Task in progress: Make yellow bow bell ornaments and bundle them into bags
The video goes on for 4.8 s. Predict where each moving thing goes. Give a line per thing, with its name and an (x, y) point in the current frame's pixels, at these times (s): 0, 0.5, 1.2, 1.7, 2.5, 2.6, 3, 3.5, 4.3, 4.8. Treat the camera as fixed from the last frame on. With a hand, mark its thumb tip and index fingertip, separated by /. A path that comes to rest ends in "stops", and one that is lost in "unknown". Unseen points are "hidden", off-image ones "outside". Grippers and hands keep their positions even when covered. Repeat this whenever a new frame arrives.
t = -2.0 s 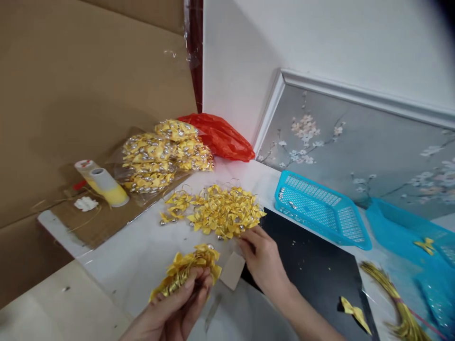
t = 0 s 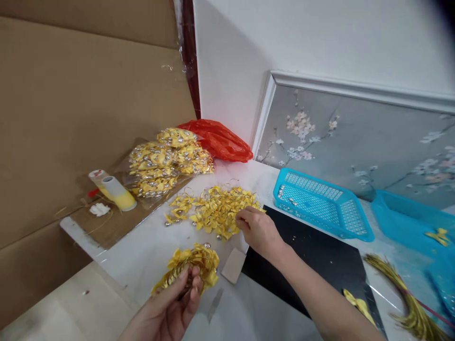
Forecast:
bunch of yellow bow bell ornaments: (189, 267) (190, 270) (189, 280) (179, 275) (182, 271) (183, 269) (183, 271) (193, 269) (196, 306) (184, 294)
yellow bow bell ornament: hidden hidden hidden hidden hidden hidden (230, 237) (234, 252) (226, 325) hidden
left hand: (187, 277)/(192, 266) (197, 275)/(202, 264) (199, 287)/(199, 278) (180, 287)/(180, 272) (196, 276)/(197, 270) (186, 277)/(189, 269) (184, 279)/(186, 266) (199, 273)/(200, 264) (213, 312)/(206, 308) (182, 300)/(184, 288)
right hand: (240, 220)/(235, 224) (237, 238)/(224, 245) (214, 268)/(204, 256) (226, 240)/(223, 246) (210, 279)/(198, 280) (221, 237)/(218, 247) (233, 225)/(235, 233) (244, 233)/(245, 240) (207, 298)/(204, 312) (236, 261)/(228, 263)

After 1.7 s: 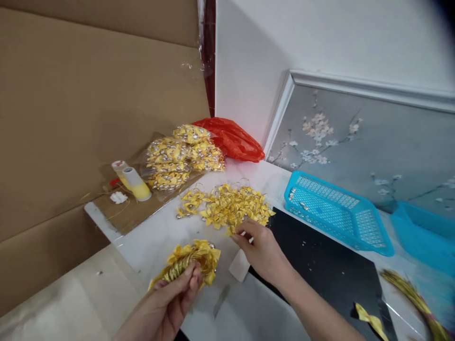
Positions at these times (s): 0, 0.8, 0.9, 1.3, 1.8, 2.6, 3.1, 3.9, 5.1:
bunch of yellow bow bell ornaments: (188, 264) (192, 261) (193, 260) (193, 261) (203, 261) (206, 296) (193, 283) (193, 271) (196, 271)
yellow bow bell ornament: hidden hidden hidden (239, 234) (244, 248) (234, 318) hidden hidden hidden
left hand: (189, 276)/(190, 262) (205, 267)/(207, 262) (196, 268)/(199, 260) (193, 269)/(195, 257) (208, 265)/(209, 256) (221, 304)/(215, 299) (190, 289)/(193, 278) (205, 278)/(205, 266) (207, 276)/(207, 267)
right hand: (235, 236)/(232, 242) (219, 272)/(207, 271) (230, 233)/(227, 242) (243, 222)/(244, 230) (255, 230)/(255, 237) (216, 289)/(213, 302) (244, 258)/(236, 258) (215, 285)/(204, 294) (218, 280)/(217, 288)

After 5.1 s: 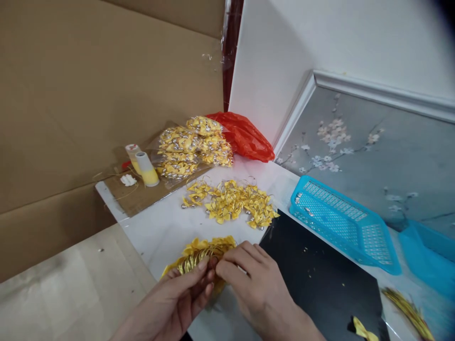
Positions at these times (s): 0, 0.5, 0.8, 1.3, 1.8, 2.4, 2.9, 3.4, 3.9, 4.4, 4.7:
bunch of yellow bow bell ornaments: (199, 259) (197, 267) (202, 278) (203, 255) (205, 249) (205, 252) (203, 253) (204, 254) (201, 255) (196, 248) (203, 247)
yellow bow bell ornament: hidden hidden hidden (258, 219) (261, 241) hidden hidden hidden hidden hidden hidden
yellow bow bell ornament: hidden hidden hidden hidden hidden hidden hidden hidden hidden (248, 223) (258, 232)
left hand: (208, 266)/(209, 256) (218, 279)/(217, 273) unknown
right hand: (221, 270)/(218, 278) (226, 268)/(219, 265) (215, 274)/(217, 276) (272, 217)/(264, 213) (264, 227)/(260, 232) (224, 272)/(213, 259) (266, 219)/(255, 217) (226, 257)/(213, 250) (236, 218)/(235, 218) (251, 210)/(255, 220) (263, 212)/(266, 227)

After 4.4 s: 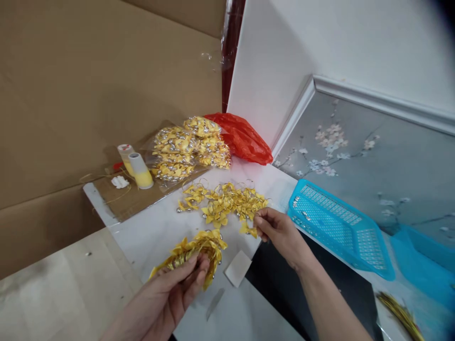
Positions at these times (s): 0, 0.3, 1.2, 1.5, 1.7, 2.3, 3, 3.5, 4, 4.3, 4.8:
bunch of yellow bow bell ornaments: (193, 256) (201, 255) (200, 260) (199, 262) (199, 261) (206, 252) (190, 254) (183, 255) (175, 247) (178, 249) (190, 262)
yellow bow bell ornament: (248, 229) (258, 239) hidden hidden hidden hidden hidden hidden hidden hidden hidden
yellow bow bell ornament: hidden hidden hidden hidden hidden hidden hidden hidden (220, 237) (207, 237) hidden
left hand: (195, 263)/(201, 250) (204, 260)/(210, 253) (206, 267)/(208, 265) (202, 266)/(206, 264) (202, 265)/(207, 263) (215, 254)/(215, 253) (210, 266)/(204, 264) (185, 260)/(192, 253) (179, 250)/(184, 240) (184, 255)/(191, 244) (201, 264)/(204, 260)
right hand: (252, 216)/(255, 226) (263, 219)/(266, 234) (226, 270)/(213, 276) (248, 214)/(246, 212) (245, 215)/(243, 216) (226, 263)/(215, 254) (215, 266)/(201, 268) (224, 215)/(218, 210) (224, 225)/(223, 232) (228, 230)/(225, 236) (211, 270)/(207, 266)

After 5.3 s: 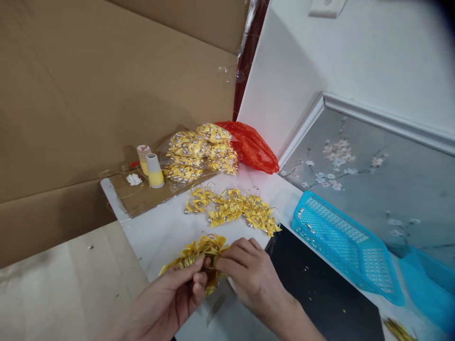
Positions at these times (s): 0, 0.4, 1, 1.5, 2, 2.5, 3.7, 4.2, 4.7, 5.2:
bunch of yellow bow bell ornaments: (197, 259) (189, 258) (192, 259) (182, 254) (183, 254) (185, 257) (186, 255) (177, 254) (180, 259) (177, 260)
yellow bow bell ornament: hidden hidden (213, 220) (210, 220) (210, 234) hidden hidden hidden hidden hidden
yellow bow bell ornament: hidden hidden hidden hidden hidden hidden (213, 232) (206, 250) hidden hidden
left hand: (202, 264)/(208, 261) (203, 270)/(203, 264) (196, 265)/(203, 255) (186, 261)/(191, 249) (189, 260)/(193, 250) (195, 266)/(199, 259) (177, 263)/(184, 250) (183, 260)/(188, 250) (193, 268)/(194, 259) (192, 268)/(191, 263)
right hand: (221, 264)/(214, 270) (216, 259)/(207, 263) (220, 217)/(219, 222) (214, 214)/(215, 222) (226, 218)/(228, 225) (208, 264)/(197, 263) (228, 222)/(225, 227) (220, 229)/(215, 235) (204, 262)/(193, 266) (203, 273)/(185, 277)

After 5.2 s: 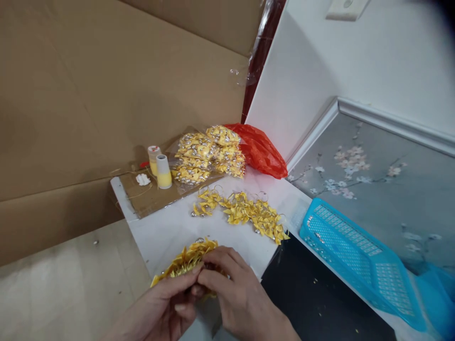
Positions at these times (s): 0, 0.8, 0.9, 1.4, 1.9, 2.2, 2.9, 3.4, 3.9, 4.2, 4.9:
bunch of yellow bow bell ornaments: (186, 264) (189, 265) (190, 265) (197, 268) (196, 267) (190, 263) (190, 263) (188, 267) (191, 265) (188, 262) (191, 261)
left hand: (200, 273)/(200, 268) (195, 269)/(200, 264) (196, 269)/(202, 264) (205, 274)/(210, 272) (200, 273)/(205, 266) (190, 268)/(195, 256) (201, 274)/(205, 264) (205, 279)/(205, 272) (197, 275)/(199, 267) (195, 268)/(200, 260) (203, 271)/(206, 263)
right hand: (212, 280)/(195, 283) (242, 215)/(243, 223) (249, 219)/(250, 229) (225, 276)/(216, 281) (228, 262)/(218, 264) (231, 232)/(226, 229) (221, 273)/(201, 256) (213, 276)/(197, 261) (233, 239)/(223, 232) (241, 214)/(238, 215) (221, 271)/(205, 267)

